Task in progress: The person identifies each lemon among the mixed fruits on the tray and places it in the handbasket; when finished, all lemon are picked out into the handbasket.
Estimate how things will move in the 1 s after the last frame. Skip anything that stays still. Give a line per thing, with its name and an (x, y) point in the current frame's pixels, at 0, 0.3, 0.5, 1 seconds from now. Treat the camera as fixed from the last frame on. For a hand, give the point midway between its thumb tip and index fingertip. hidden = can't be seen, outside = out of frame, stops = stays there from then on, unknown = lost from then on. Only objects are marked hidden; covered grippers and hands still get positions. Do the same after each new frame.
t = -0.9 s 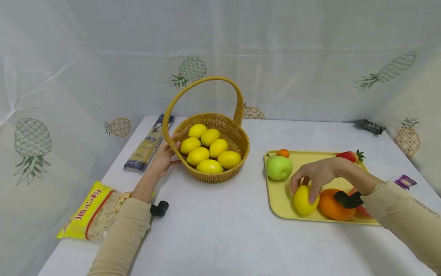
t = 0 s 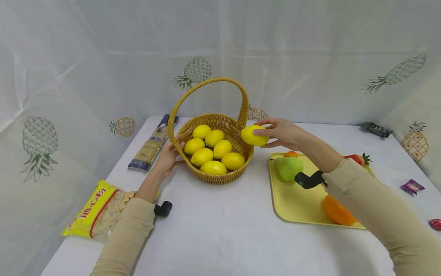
yellow lemon: (254, 136) (236, 133) (230, 133) (231, 139)
right hand: (256, 128) (237, 125) (230, 126) (235, 126)

